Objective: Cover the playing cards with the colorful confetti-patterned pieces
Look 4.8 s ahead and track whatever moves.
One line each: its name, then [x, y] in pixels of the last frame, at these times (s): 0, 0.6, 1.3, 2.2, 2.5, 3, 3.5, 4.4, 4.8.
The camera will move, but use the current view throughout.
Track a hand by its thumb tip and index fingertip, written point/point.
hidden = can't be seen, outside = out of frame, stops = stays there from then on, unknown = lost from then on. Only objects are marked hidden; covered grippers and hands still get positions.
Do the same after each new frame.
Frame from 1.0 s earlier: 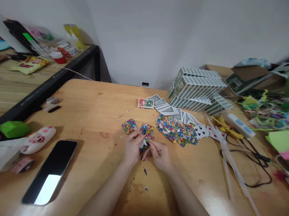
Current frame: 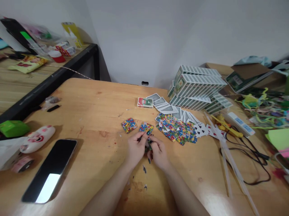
folded confetti-patterned playing card: [148, 146] [145, 144] [144, 142] [152, 138] [152, 137] [151, 137] [152, 137] stops
right hand: [150, 143]/[143, 140] [148, 141]/[144, 143] [148, 147]/[140, 145] [155, 138]/[152, 135] [157, 137]/[154, 133] [156, 139]/[154, 134] [156, 139]/[153, 136] [157, 138]/[153, 134] [158, 138]/[154, 133]

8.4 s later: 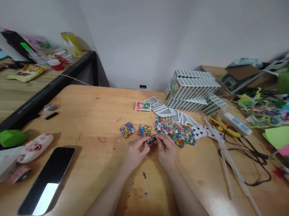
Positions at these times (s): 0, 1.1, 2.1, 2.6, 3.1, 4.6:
folded confetti-patterned playing card: [152, 142] [151, 142] [148, 140] [151, 140] [148, 140] [145, 142]
left hand: [146, 144]/[150, 138] [149, 141]/[148, 140] [144, 137]/[145, 135] [146, 139]/[146, 136] [141, 135]/[141, 132] [138, 136]/[139, 133]
right hand: [160, 139]/[154, 137] [156, 138]/[154, 137] [153, 139]/[152, 136] [156, 140]/[153, 137] [146, 145]/[146, 141] [152, 144]/[148, 138]

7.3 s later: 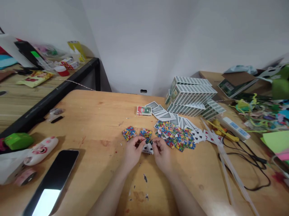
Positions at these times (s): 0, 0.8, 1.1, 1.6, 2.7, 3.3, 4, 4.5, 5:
folded confetti-patterned playing card: [148, 147] [148, 152] [148, 149] [152, 147] [150, 148] [149, 140] [148, 147] [146, 148] [150, 145]
left hand: [145, 142]/[146, 141] [144, 142]/[144, 143] [144, 141]/[145, 141] [146, 145]/[151, 140] [146, 141]/[149, 136] [144, 142]/[146, 142] [145, 142]/[148, 140] [142, 142]/[144, 142] [147, 144]/[148, 142]
right hand: [153, 144]/[152, 143] [153, 150]/[146, 147] [152, 145]/[148, 144] [157, 143]/[154, 142] [154, 142]/[151, 140] [152, 145]/[155, 134] [152, 145]/[151, 144] [151, 149]/[148, 144] [155, 144]/[152, 143]

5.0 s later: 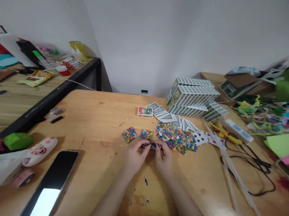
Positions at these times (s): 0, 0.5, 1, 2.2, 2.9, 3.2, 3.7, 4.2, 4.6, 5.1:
left hand: [148, 146]/[149, 143] [148, 149]/[153, 144] [149, 148]/[153, 141] [143, 145]/[146, 138] [148, 146]/[150, 141] [148, 147]/[150, 145] [148, 148]/[151, 144] [148, 147]/[151, 144] [148, 149]/[152, 144] [148, 147]/[150, 140]
right hand: [156, 146]/[153, 145] [159, 146]/[155, 145] [157, 144]/[155, 138] [155, 147]/[154, 144] [156, 145]/[154, 140] [155, 147]/[152, 144] [156, 148]/[151, 143] [156, 147]/[152, 144] [158, 147]/[153, 145] [159, 144]/[156, 141]

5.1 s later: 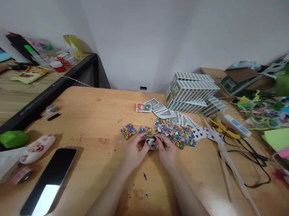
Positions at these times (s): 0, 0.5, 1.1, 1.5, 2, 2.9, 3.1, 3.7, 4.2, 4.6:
folded confetti-patterned playing card: [152, 143] [149, 145] [151, 149] [155, 143] [154, 141] [153, 142] [152, 143] [149, 147] [154, 146] [152, 147]
left hand: [146, 143]/[149, 136] [148, 141]/[151, 142] [149, 147]/[150, 145] [150, 152]/[150, 150] [149, 148]/[147, 149] [148, 151]/[149, 152] [148, 153]/[149, 153] [147, 155]/[146, 157] [152, 158]/[153, 160] [155, 156]/[153, 139]
right hand: [157, 140]/[154, 137] [155, 141]/[150, 137] [154, 142]/[154, 140] [164, 135]/[163, 135] [159, 141]/[161, 142] [158, 138]/[154, 135] [155, 140]/[153, 136] [151, 145]/[147, 138] [154, 145]/[155, 134] [155, 146]/[153, 136]

